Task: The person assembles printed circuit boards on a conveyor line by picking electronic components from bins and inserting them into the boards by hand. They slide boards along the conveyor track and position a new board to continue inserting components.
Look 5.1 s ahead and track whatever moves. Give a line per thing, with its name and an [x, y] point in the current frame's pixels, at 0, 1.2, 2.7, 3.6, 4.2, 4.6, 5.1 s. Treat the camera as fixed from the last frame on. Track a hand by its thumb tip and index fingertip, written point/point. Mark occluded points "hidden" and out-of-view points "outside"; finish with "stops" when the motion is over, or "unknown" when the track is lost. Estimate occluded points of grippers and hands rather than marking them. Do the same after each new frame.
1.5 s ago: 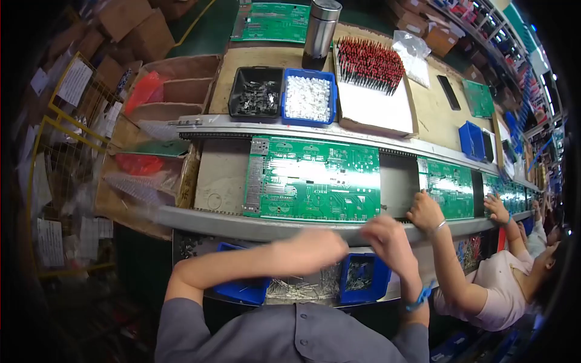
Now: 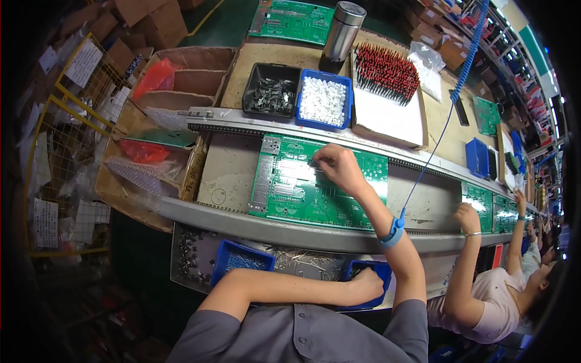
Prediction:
small black electronic component: hidden hidden hidden hidden [286, 97] [302, 165] [298, 172]
left hand: [367, 292]/[365, 291] [308, 226]/[315, 220] [268, 194]/[272, 190] [278, 101]/[278, 98] [284, 98]/[281, 96] [297, 167]/[297, 162] [295, 172]/[298, 169]
right hand: [320, 162]/[316, 158] [319, 169]/[319, 163] [357, 289]/[358, 286] [361, 280]/[362, 276] [318, 197]/[313, 194] stops

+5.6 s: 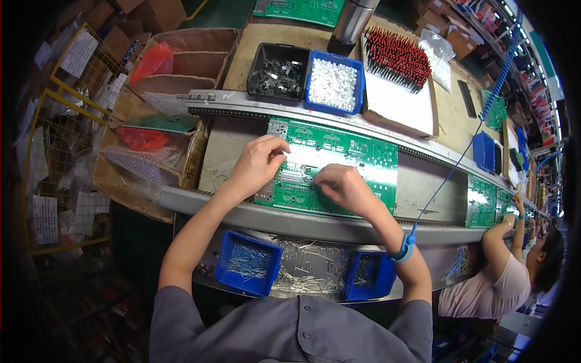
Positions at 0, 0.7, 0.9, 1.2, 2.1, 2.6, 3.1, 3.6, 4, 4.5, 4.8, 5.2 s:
small black electronic component: [285, 152] [277, 160] [276, 162] [276, 160] [276, 159] hidden hidden hidden hidden hidden hidden hidden
left hand: [284, 156]/[284, 152] [271, 163]/[276, 156] [269, 165]/[275, 158] [269, 163]/[273, 159] [272, 160]/[273, 155] [271, 160]/[276, 156] [273, 163]/[275, 156] [300, 206]/[312, 185] [300, 213]/[308, 199] [301, 210]/[304, 205] [302, 213]/[305, 207] [291, 208]/[298, 202]
right hand: [324, 186]/[318, 183] [318, 188]/[311, 185] [316, 188]/[311, 184] [312, 175]/[312, 172] [315, 168]/[312, 165] [311, 161]/[307, 156] [295, 158]/[291, 155] [291, 159]/[287, 156] [292, 160]/[286, 155] [289, 163]/[284, 160] [289, 161]/[284, 159] [284, 163]/[279, 160]

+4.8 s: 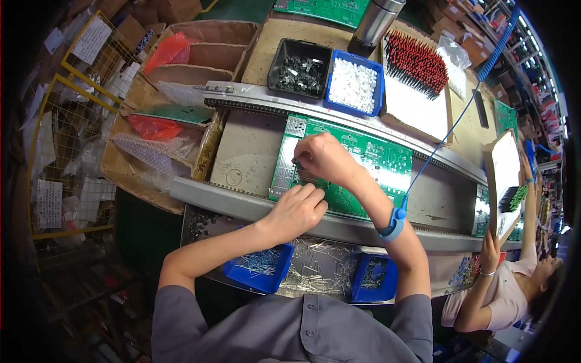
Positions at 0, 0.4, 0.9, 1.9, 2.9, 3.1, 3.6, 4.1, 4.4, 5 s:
left hand: [315, 212]/[318, 206] [306, 206]/[313, 200] [284, 194]/[290, 182] [334, 155]/[337, 150] [357, 142]/[358, 139] [356, 143]/[358, 140] [361, 144]/[362, 141] [360, 141]/[361, 140] [362, 144]/[365, 143] [360, 146]/[365, 142]
right hand: [305, 159]/[300, 156] [299, 160]/[295, 158] [325, 161]/[325, 159] [378, 145]/[376, 140] [370, 144]/[368, 141] [369, 143]/[367, 141] [371, 109]/[368, 105] [345, 89]/[344, 90] [345, 88]/[345, 90] [351, 86]/[347, 85]

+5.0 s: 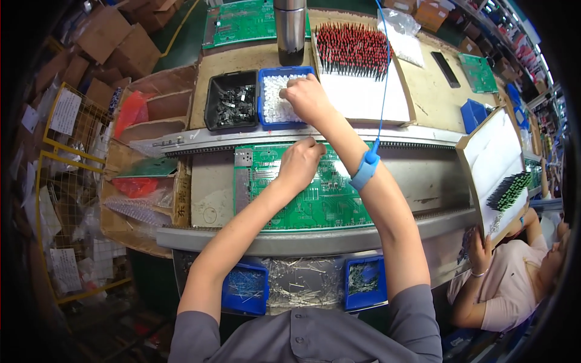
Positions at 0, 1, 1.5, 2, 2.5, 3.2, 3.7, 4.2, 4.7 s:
left hand: [318, 155]/[322, 150] [249, 191]/[254, 187] [242, 199]/[245, 194] [243, 198]/[245, 192] [243, 198]/[244, 191] [244, 200]/[245, 193] [241, 201]/[243, 195] [241, 202]/[243, 197] [255, 196]/[255, 192]
right hand: [292, 99]/[289, 99] [285, 184]/[277, 180] [281, 182]/[272, 181] [273, 183]/[267, 180] [269, 181]/[263, 179] [267, 183]/[259, 179] [278, 172]/[268, 162] [350, 83]/[347, 61] [348, 74]/[348, 72]

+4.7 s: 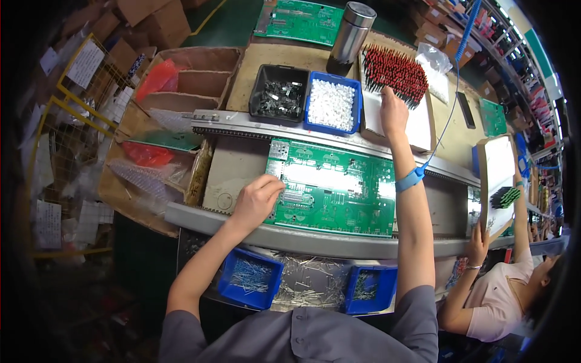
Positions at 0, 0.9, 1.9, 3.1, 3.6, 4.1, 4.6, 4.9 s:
green printed circuit board: [330, 188] [330, 188] [330, 188] [330, 188] [330, 188] [330, 188] [335, 187] [375, 191]
left hand: [279, 190]/[280, 186] [280, 186]/[282, 182] [275, 189]/[277, 184] [250, 198]/[251, 190] [250, 196]/[251, 190] [235, 190]/[235, 186] [231, 185]/[231, 182] [232, 183]/[231, 180]
right hand: [384, 96]/[384, 94] [424, 156]/[422, 153] [410, 169]/[412, 171] [407, 166]/[409, 167] [403, 168]/[405, 167] [346, 204]/[336, 184] [264, 213]/[266, 210] [314, 215]/[312, 210]

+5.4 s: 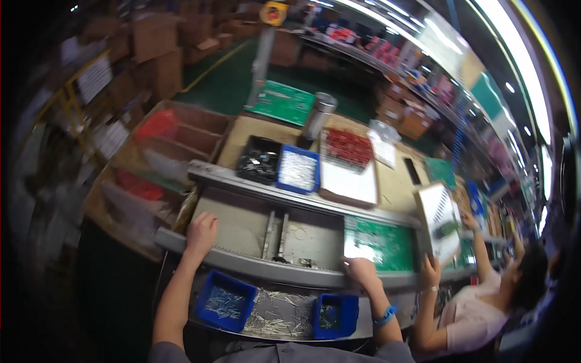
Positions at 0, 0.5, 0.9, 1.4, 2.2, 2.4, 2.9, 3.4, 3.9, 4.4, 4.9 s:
green printed circuit board: [160, 180] [160, 180] [160, 180] [167, 179] [132, 192] [176, 221] [271, 226] [283, 230] [285, 234] [294, 232] [294, 232]
left hand: [215, 221]/[215, 219] [226, 221]/[224, 220] [187, 199]/[190, 194] [165, 180]/[166, 182] [110, 215]/[119, 200] [149, 250]/[155, 236] [279, 267]/[289, 253] [283, 328]/[288, 324] [269, 326]/[267, 325] [270, 322]/[268, 321] [266, 293]/[272, 292]
right hand: [346, 266]/[341, 260] [355, 264]/[351, 261] [280, 269]/[277, 253] [275, 273]/[274, 259] [283, 253]/[278, 245] [302, 210]/[293, 207] [350, 251]/[316, 243] [332, 239]/[327, 233] [332, 241]/[327, 235] [306, 311]/[300, 304] [279, 331]/[278, 324]

